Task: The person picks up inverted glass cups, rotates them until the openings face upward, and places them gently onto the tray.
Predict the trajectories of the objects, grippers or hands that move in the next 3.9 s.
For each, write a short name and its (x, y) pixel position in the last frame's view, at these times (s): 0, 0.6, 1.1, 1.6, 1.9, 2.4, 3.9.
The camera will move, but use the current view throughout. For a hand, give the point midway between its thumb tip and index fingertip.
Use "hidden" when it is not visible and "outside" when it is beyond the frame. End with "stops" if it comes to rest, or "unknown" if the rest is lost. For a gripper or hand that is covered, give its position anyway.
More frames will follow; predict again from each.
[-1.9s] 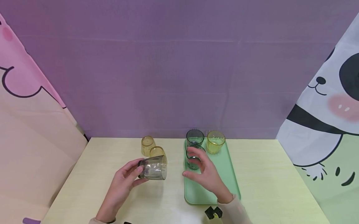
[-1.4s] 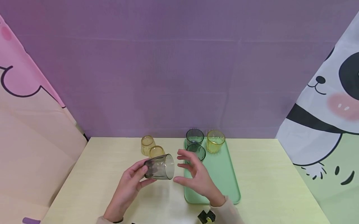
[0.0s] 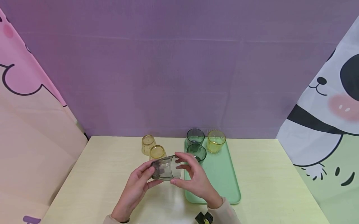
small gray glass cup: (166, 168) (168, 168) (176, 166) (186, 165) (191, 165) (202, 164) (217, 159)
left hand: (153, 163) (154, 162) (155, 162) (152, 157) (150, 156) (149, 154) (156, 149)
right hand: (169, 165) (170, 164) (176, 163) (184, 162) (187, 162) (196, 161) (210, 154)

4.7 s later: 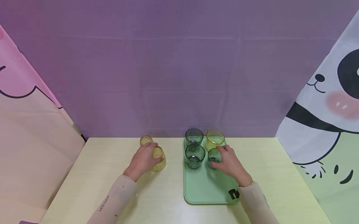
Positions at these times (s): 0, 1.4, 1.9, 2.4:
left hand: (156, 150) (153, 150) (149, 152) (146, 153)

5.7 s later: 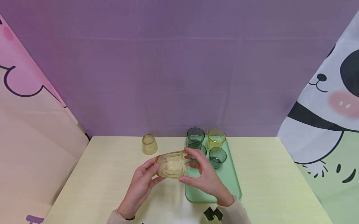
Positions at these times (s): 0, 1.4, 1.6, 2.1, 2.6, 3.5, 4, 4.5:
large yellow glass cup: (172, 165) (193, 168) (196, 169) (199, 172) (199, 175) stops
left hand: (157, 159) (153, 160) (151, 159) (148, 158) (144, 150) (144, 140) (148, 138) (149, 138)
right hand: (177, 161) (188, 165) (189, 165) (191, 168) (191, 171) (189, 172) (189, 172) (194, 169)

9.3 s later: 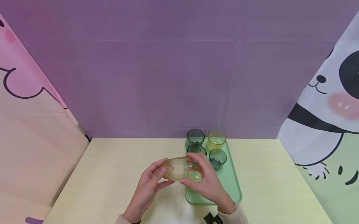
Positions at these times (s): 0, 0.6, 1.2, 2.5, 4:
small yellow glass cup: (177, 169) (187, 166) (194, 166) (224, 172) (219, 177)
left hand: (163, 162) (157, 162) (153, 163) (148, 165) (148, 166)
right hand: (179, 166) (187, 164) (192, 162) (215, 167) (209, 170)

